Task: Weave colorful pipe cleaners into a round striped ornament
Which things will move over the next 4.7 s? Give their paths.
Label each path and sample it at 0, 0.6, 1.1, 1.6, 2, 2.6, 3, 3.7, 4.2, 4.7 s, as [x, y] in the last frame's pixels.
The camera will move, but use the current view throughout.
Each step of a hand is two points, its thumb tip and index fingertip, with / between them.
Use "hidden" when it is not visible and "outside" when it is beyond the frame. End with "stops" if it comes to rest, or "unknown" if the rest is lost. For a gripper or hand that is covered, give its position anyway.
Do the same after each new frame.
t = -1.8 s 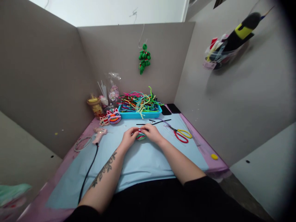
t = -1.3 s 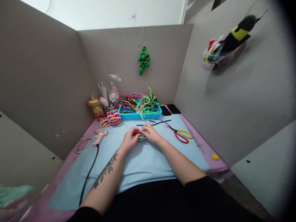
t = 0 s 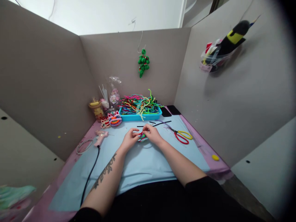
right hand: [144, 131]/[143, 131] [138, 135]/[136, 137] [145, 130]/[141, 128] [143, 131]/[142, 132] [144, 131]/[144, 132] [144, 136]/[144, 131] [141, 137]/[140, 133] [145, 129]/[145, 127] [142, 134]/[140, 132] [140, 140]/[139, 133]

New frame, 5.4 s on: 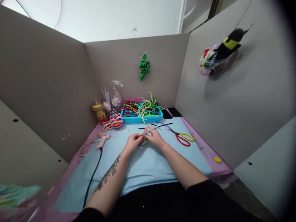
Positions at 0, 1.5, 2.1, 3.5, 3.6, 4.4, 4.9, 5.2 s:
right hand: [143, 135]/[144, 136] [146, 131]/[148, 133] [145, 134]/[147, 134] [146, 129]/[147, 134] [146, 130]/[147, 134] [147, 133]/[144, 133] [147, 130]/[148, 130] [146, 130]/[148, 130]

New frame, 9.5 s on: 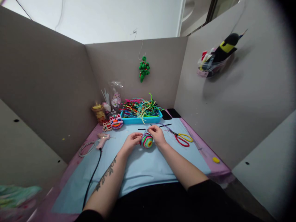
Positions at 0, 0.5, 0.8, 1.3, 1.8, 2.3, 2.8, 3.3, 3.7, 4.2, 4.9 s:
right hand: [148, 129]/[150, 130] [149, 130]/[149, 129] [148, 133]/[147, 132] [146, 134]/[145, 133] [147, 132]/[147, 131] [147, 132]/[145, 132] [146, 132]/[144, 131] [144, 131]/[144, 131] [147, 132]/[145, 128] [146, 135]/[144, 135] [147, 134]/[145, 136]

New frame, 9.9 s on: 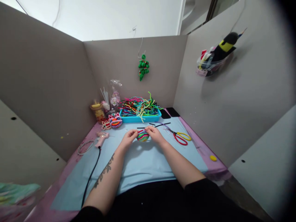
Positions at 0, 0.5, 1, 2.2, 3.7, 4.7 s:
round striped pipe cleaner ornament: [143, 136] [141, 139] [141, 139] [140, 138] [139, 140] [136, 138]
right hand: [145, 128]/[145, 133] [143, 134]/[143, 135] [144, 133]/[145, 135] [143, 131]/[146, 133] [144, 136]/[143, 135] [142, 132]/[143, 133]

